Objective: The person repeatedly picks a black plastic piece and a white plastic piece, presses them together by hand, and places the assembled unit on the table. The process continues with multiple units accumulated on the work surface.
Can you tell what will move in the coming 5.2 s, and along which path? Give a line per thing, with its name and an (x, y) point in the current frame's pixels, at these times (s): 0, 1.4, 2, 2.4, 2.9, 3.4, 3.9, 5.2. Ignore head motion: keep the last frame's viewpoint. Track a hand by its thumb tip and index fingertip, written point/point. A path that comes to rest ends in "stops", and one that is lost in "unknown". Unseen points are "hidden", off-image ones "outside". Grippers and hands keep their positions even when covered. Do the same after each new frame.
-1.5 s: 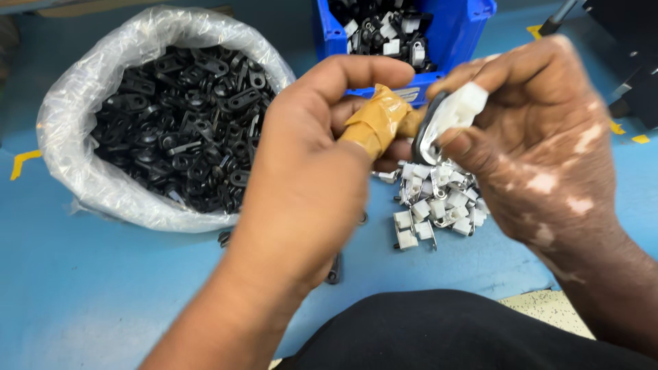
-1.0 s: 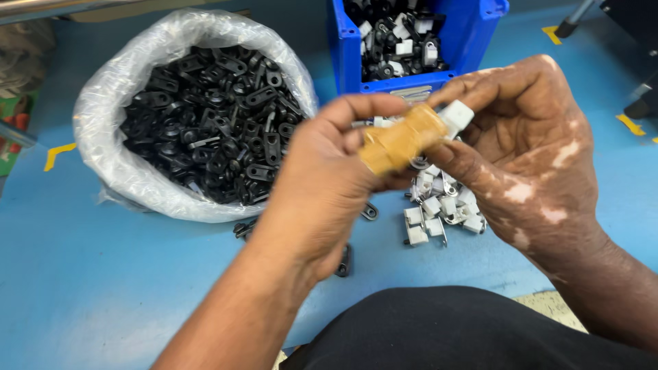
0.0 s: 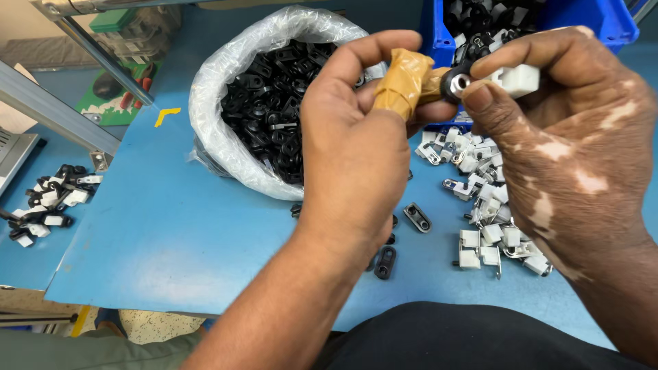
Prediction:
white plastic connector with metal plate: (514, 81) (501, 85) (500, 90) (511, 78) (494, 115) (510, 121) (526, 120) hidden
black oval plastic piece: (452, 85) hidden hidden (468, 58) (496, 61) (530, 64) (516, 103) hidden
left hand: (410, 101)/(418, 42) (428, 112)/(435, 60) (432, 105)/(436, 67) (422, 115)/(442, 56) (449, 95)/(445, 62) (475, 119)/(469, 63) (474, 121)/(482, 99) (409, 192)/(412, 170)
right hand: (471, 96)/(487, 76) (469, 101)/(483, 72) (466, 106)/(483, 76) (477, 91)/(496, 66) (471, 139)/(513, 92) (458, 152)/(534, 83) (478, 144)/(561, 66) (476, 197)/(483, 179)

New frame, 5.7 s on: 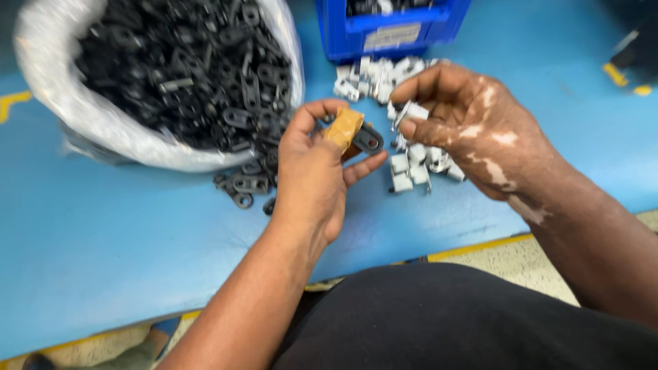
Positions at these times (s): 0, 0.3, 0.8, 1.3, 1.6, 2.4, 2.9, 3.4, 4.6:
white plastic connector with metal plate: (413, 114) (426, 88) (409, 69) (398, 83) (419, 33) (418, 52) (419, 47) outside outside
black oval plastic piece: (367, 140) (370, 114) (367, 90) (373, 99) (416, 86) (404, 66) (393, 91) outside outside
left hand: (350, 123)/(351, 108) (348, 110)/(359, 90) (346, 93)/(373, 99) (357, 96)/(377, 86) (393, 63)/(394, 30) (373, 98)/(386, 56) (382, 67)/(371, 58) outside outside
right hand: (403, 128)/(402, 97) (414, 101)/(413, 64) (409, 90)/(408, 55) (405, 96)/(391, 69) (419, 56)/(413, 22) (420, 78)/(431, 39) (418, 77)/(434, 28) outside outside

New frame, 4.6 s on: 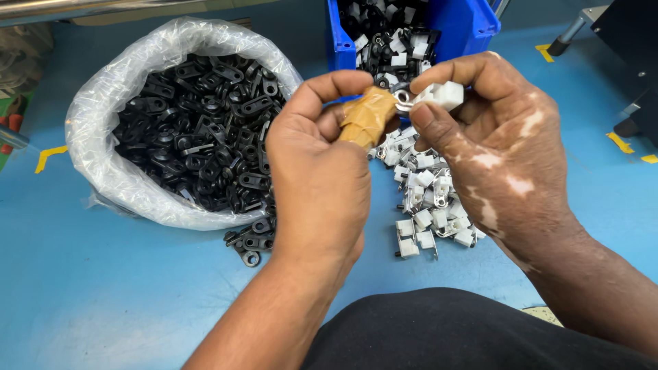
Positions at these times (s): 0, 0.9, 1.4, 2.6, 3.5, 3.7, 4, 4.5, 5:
white plastic connector with metal plate: (440, 97) (419, 163) (413, 148) hidden hidden hidden hidden hidden hidden
black oval plastic piece: (400, 96) (402, 119) (403, 133) hidden hidden hidden hidden hidden hidden
white plastic connector with metal plate: hidden hidden hidden hidden (397, 134) (378, 135) (395, 93) (430, 75) (436, 107)
black oval plastic piece: hidden hidden hidden (422, 143) (379, 155) (366, 142) (387, 119) (415, 72) (408, 142)
left hand: (375, 114)/(370, 78) (392, 133)/(396, 107) (366, 131)/(389, 129) (403, 138)/(407, 126) (358, 140)/(377, 140) (344, 131)/(371, 142) (366, 103)/(378, 94) (395, 119)/(400, 73) (413, 107)/(406, 88)
right hand: (407, 111)/(418, 85) (384, 194)/(438, 122) (400, 188)/(437, 130) (460, 221)/(449, 196) (394, 151)/(408, 117) (380, 146)/(384, 121) (401, 110)/(404, 90) (427, 96)/(448, 64) (421, 129)/(457, 91)

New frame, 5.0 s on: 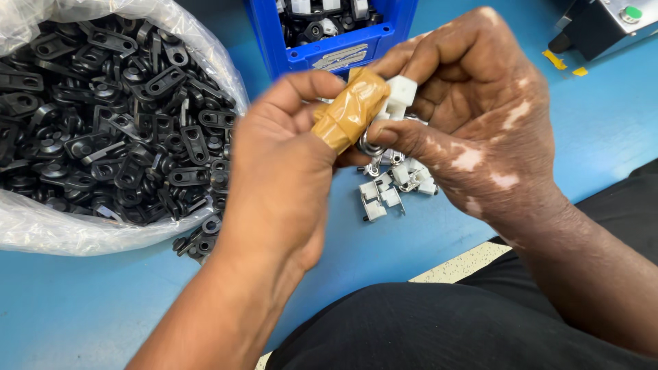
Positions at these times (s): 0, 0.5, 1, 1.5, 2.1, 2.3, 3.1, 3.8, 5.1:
white plastic connector with metal plate: (398, 97) (387, 106) (422, 94) (404, 95) (341, 123) (333, 139) (337, 201) hidden hidden
black oval plastic piece: (368, 145) (356, 136) hidden hidden (321, 108) (341, 96) (344, 209) hidden hidden
left hand: (366, 95)/(353, 70) (334, 107)/(327, 87) (343, 106)/(341, 86) (351, 96)/(339, 52) (305, 101)/(296, 65) (315, 108)/(311, 70) (220, 137)/(224, 129) (261, 137)/(252, 134) (319, 146)/(332, 122)
right hand: (384, 130)/(422, 69) (362, 126)/(413, 73) (381, 112)/(393, 93) (366, 109)/(385, 72) (325, 155)/(360, 105) (312, 169)/(353, 118) (343, 208)/(345, 170) (310, 137)/(296, 122) (367, 134)/(371, 99)

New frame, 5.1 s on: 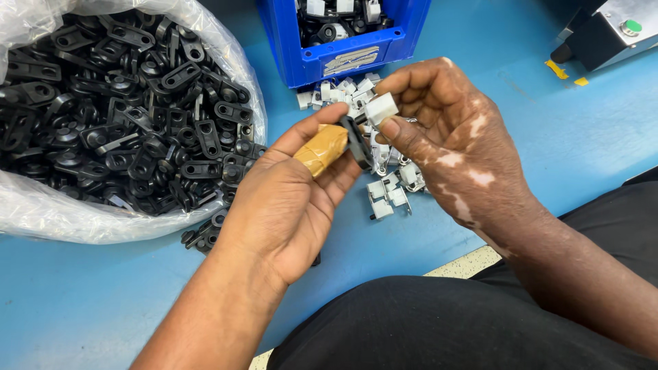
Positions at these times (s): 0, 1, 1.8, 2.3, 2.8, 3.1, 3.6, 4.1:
white plastic connector with metal plate: (379, 109) (381, 88) (435, 60) (464, 59) (432, 73) (403, 91) (400, 115) (381, 89)
black oval plastic piece: (356, 142) (362, 90) (387, 93) hidden hidden hidden (387, 102) (366, 84)
left hand: (330, 140)/(343, 117) (335, 136)/(336, 73) (357, 72)/(351, 48) (397, 74)/(372, 32) (366, 76)/(368, 16) (357, 91)/(345, 29) (367, 87)/(372, 65) (308, 187)/(292, 167)
right hand: (378, 128)/(383, 95) (381, 115)/(391, 63) (415, 91)/(442, 52) (412, 81)/(430, 49) (403, 86)/(415, 53) (385, 108)/(422, 63) (371, 149)/(418, 86) (378, 134)/(382, 78)

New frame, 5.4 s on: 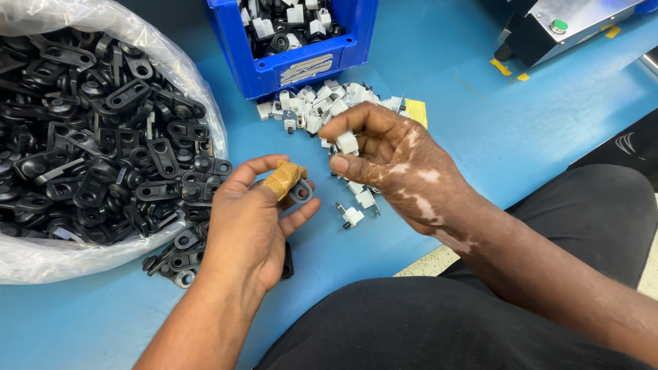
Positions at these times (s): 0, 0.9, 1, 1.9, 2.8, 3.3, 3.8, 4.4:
white plastic connector with metal plate: (347, 144) (333, 152) (335, 148) (342, 100) (365, 98) (345, 117) (362, 101) (370, 60)
black oval plastic piece: (299, 190) (307, 146) (317, 153) (319, 106) (338, 163) (316, 161) (322, 126) hidden
left hand: (285, 179)/(288, 163) (292, 149)/(317, 148) (294, 143)/(317, 154) (330, 138)/(314, 79) (327, 131)/(314, 90) (302, 124)/(293, 59) (281, 77)/(292, 39) (288, 97)/(264, 36)
right hand: (335, 168)/(326, 138) (341, 163)/(332, 132) (340, 155)/(327, 133) (345, 116)/(343, 93) (349, 139)/(371, 79) (342, 153)/(362, 85) (336, 136)/(371, 89) (336, 97)/(347, 77)

